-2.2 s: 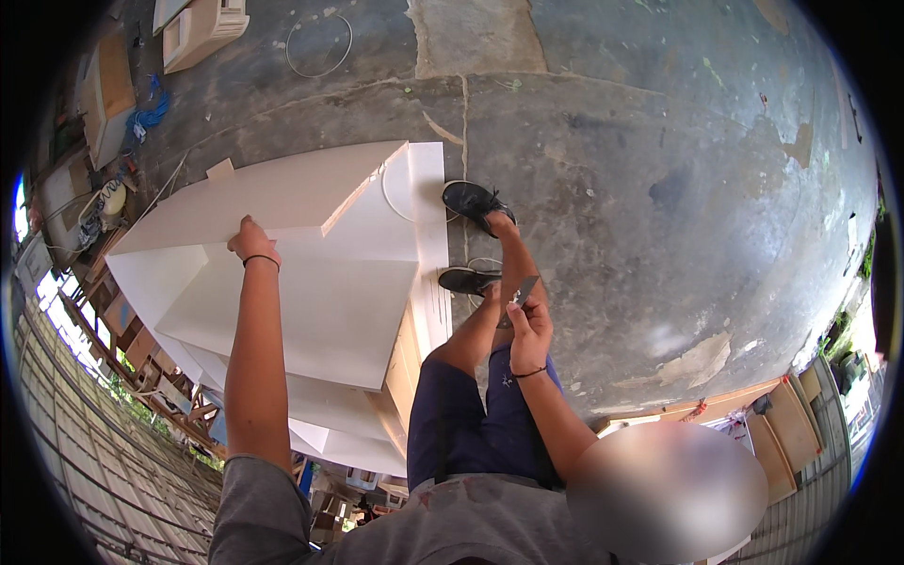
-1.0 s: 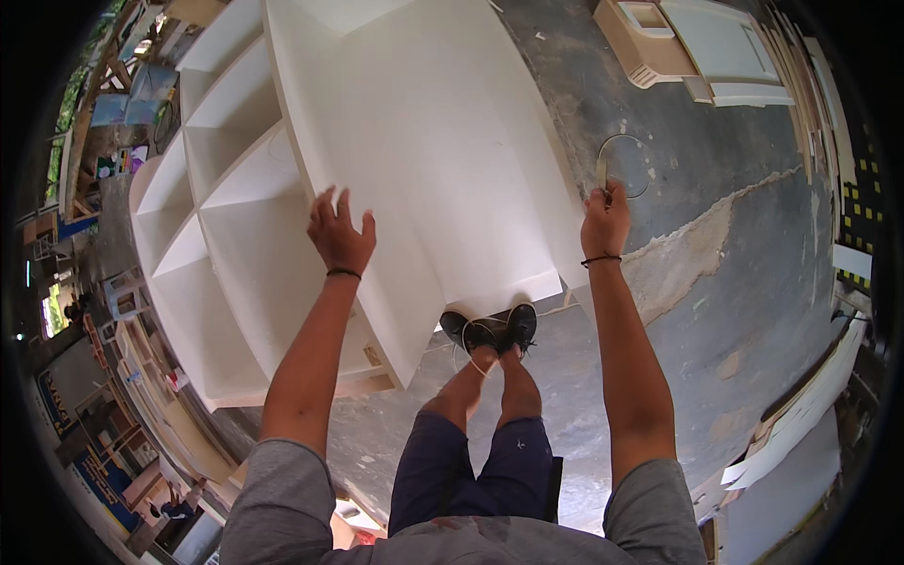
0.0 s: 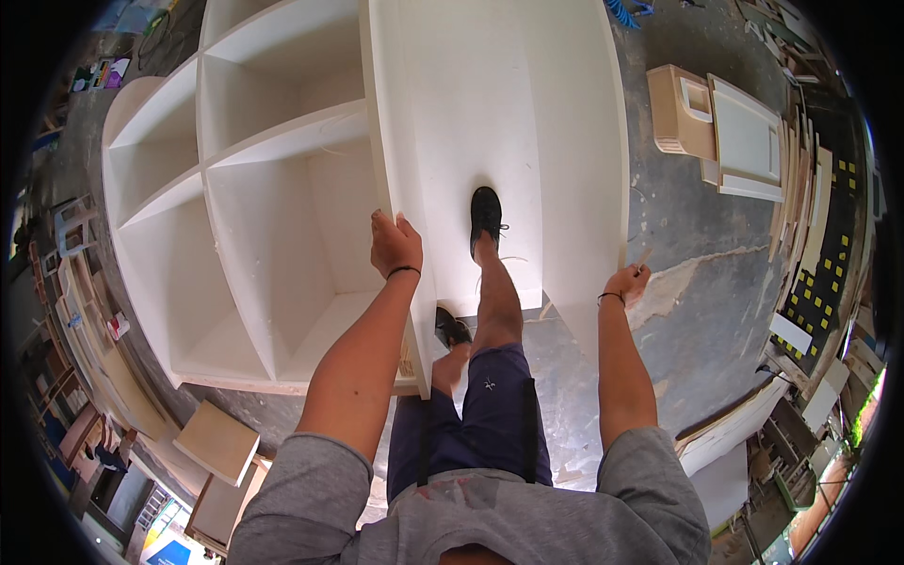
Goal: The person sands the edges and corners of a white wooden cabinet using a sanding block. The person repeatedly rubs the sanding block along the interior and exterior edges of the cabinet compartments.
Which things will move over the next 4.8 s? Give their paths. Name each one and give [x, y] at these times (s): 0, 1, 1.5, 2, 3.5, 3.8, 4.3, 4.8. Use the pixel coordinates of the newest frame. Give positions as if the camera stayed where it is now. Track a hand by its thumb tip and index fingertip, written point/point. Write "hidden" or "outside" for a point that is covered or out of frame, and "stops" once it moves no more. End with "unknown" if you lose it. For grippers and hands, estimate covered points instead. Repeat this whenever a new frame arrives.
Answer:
small flat gray metal blade: [644, 260] [642, 260] [599, 229] [524, 183] [382, 101] [383, 103] [354, 139] [246, 170]
left hand: [400, 216]/[380, 216] [405, 214]/[387, 213] [226, 243]/[206, 254] [244, 244]/[239, 250] stops
right hand: [636, 265]/[640, 265] [643, 260]/[645, 258] [652, 261]/[656, 262] [524, 174]/[528, 171] [398, 91]/[393, 94] [401, 94]/[396, 96] [357, 142]/[356, 140] [242, 179]/[248, 172]

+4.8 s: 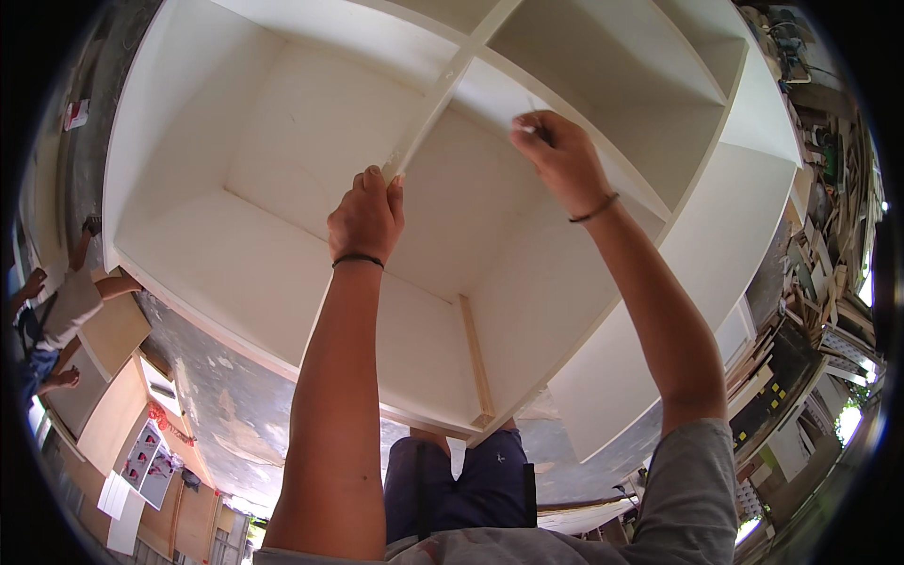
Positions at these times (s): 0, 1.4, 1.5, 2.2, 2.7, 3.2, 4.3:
small flat gray metal blade: [527, 126] [501, 79] [478, 78] [481, 82] [624, 185] hidden [669, 245]
right hand: [519, 134]/[517, 125] [543, 74]/[518, 71] [521, 66]/[492, 67] [520, 77]/[495, 79] [640, 195]/[634, 192] [646, 208]/[632, 202] [670, 261]/[671, 246]

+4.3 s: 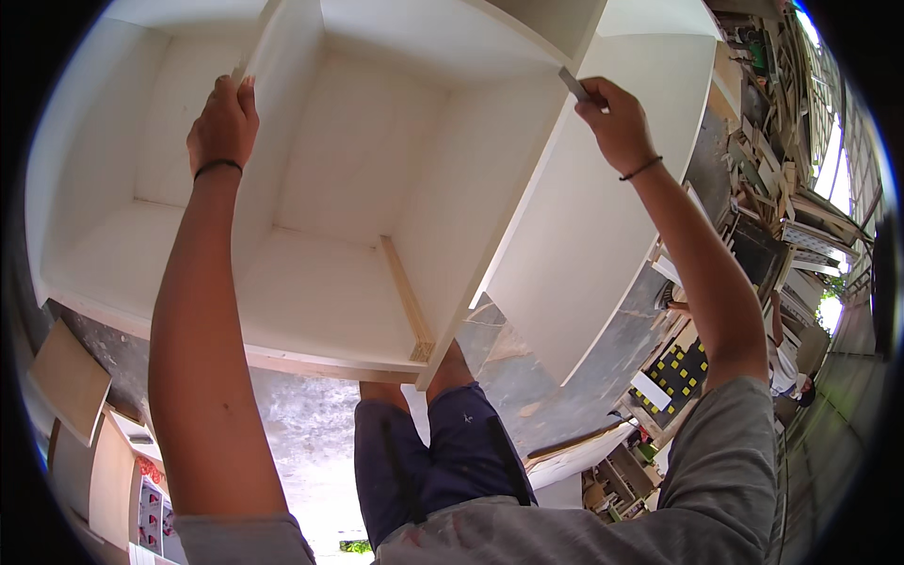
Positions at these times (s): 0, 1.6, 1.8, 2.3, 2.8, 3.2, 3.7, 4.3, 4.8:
small flat gray metal blade: [573, 85] [555, 54] hidden hidden hidden hidden hidden hidden hidden
left hand: [249, 86]/[228, 94] [228, 189]/[196, 188] [227, 187]/[198, 193] [227, 195]/[213, 193] [225, 194]/[211, 194] [226, 193]/[214, 196] [219, 188]/[206, 191] [187, 188]/[200, 204] [190, 198]/[202, 210]
right hand: [581, 100]/[577, 86] [582, 68]/[560, 59] [564, 85]/[545, 74] [497, 205]/[479, 196] [540, 132]/[531, 126] [506, 186]/[490, 174] [573, 94]/[550, 81] [578, 95]/[555, 84] [514, 208]/[498, 200]

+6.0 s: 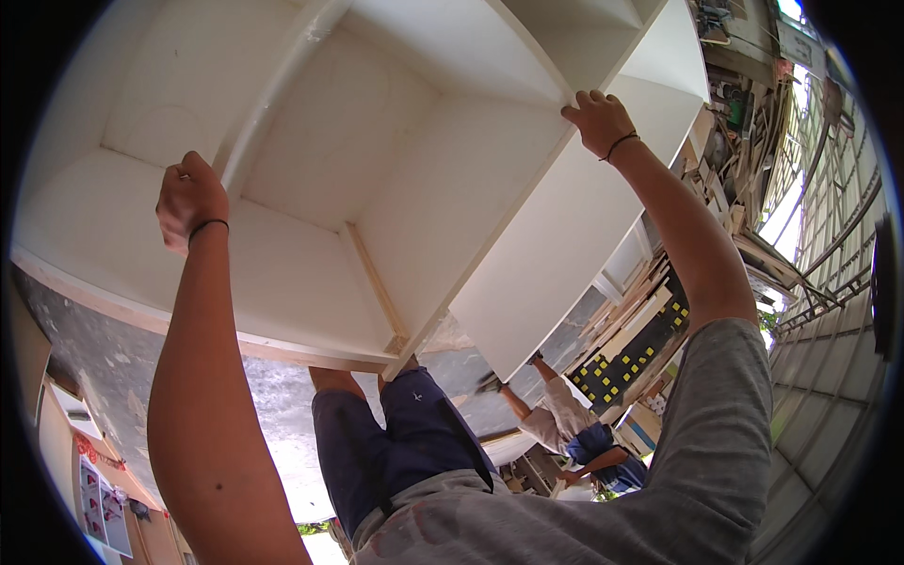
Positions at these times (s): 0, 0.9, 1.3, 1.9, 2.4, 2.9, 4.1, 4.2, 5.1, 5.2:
left hand: [189, 161]/[195, 173] [187, 158]/[190, 170] [191, 157]/[194, 170] [186, 160]/[192, 172] [188, 160]/[193, 172] [190, 157]/[192, 168] [186, 178]/[171, 176] [182, 227]/[154, 222] [183, 253]/[174, 251] [184, 253]/[175, 252]
right hand: [585, 120]/[573, 113] [583, 129]/[562, 116] [568, 145]/[549, 133] [534, 195]/[517, 190] [531, 201]/[512, 197] [485, 252]/[473, 247] [455, 298]/[440, 285] [514, 215]/[499, 200] [486, 257]/[468, 243] [453, 300]/[436, 291]

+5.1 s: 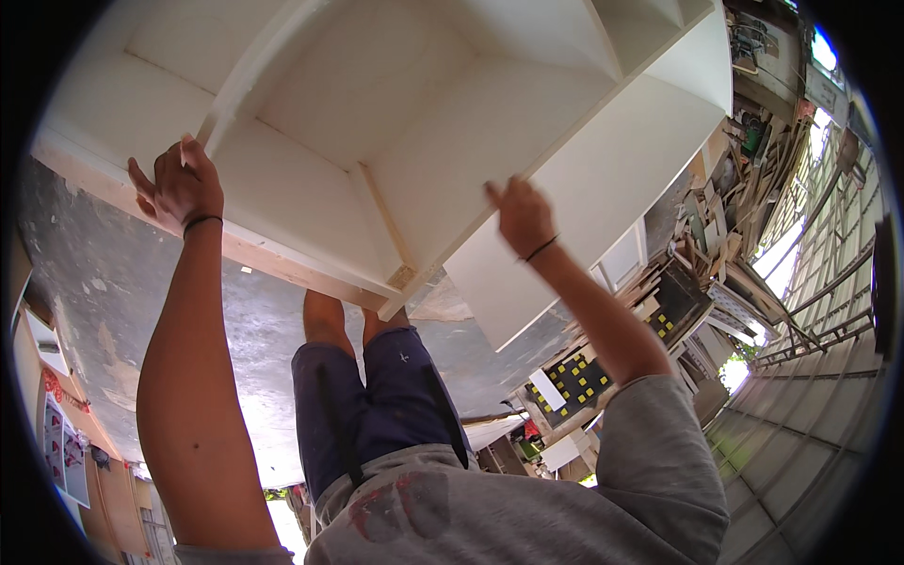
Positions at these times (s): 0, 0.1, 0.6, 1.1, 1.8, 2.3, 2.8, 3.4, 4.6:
right hand: [509, 203]/[494, 186] [469, 242]/[452, 230] [474, 233]/[461, 225] [482, 232]/[467, 224] [581, 134]/[565, 121] [597, 112]/[589, 106] [601, 108]/[588, 98] [627, 81]/[614, 71] [447, 274]/[435, 260]

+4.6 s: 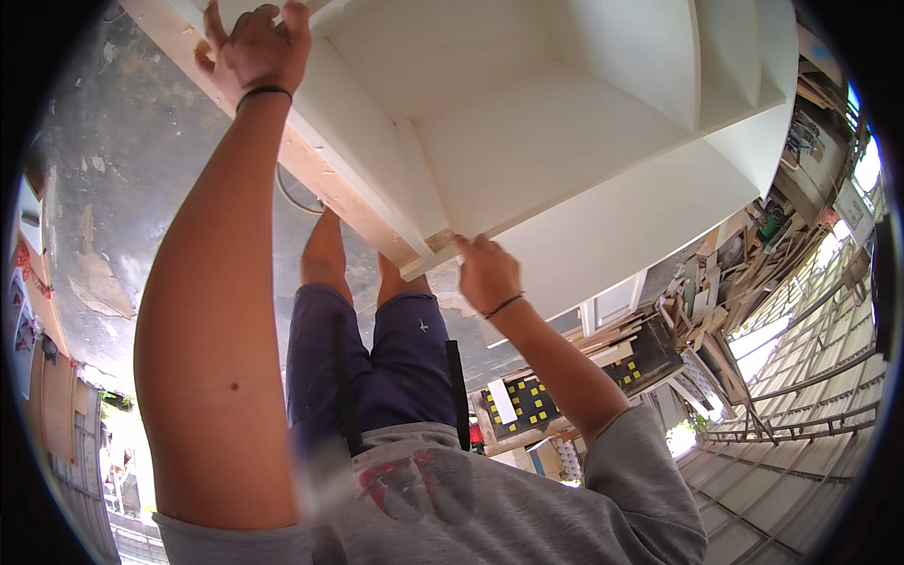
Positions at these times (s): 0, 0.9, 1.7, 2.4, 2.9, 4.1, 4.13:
right hand: [481, 250]/[473, 233] [557, 204]/[553, 183] [541, 211]/[540, 190] [573, 186]/[574, 179] [551, 196]/[552, 195] [563, 190]/[563, 185] [552, 199]/[549, 191]

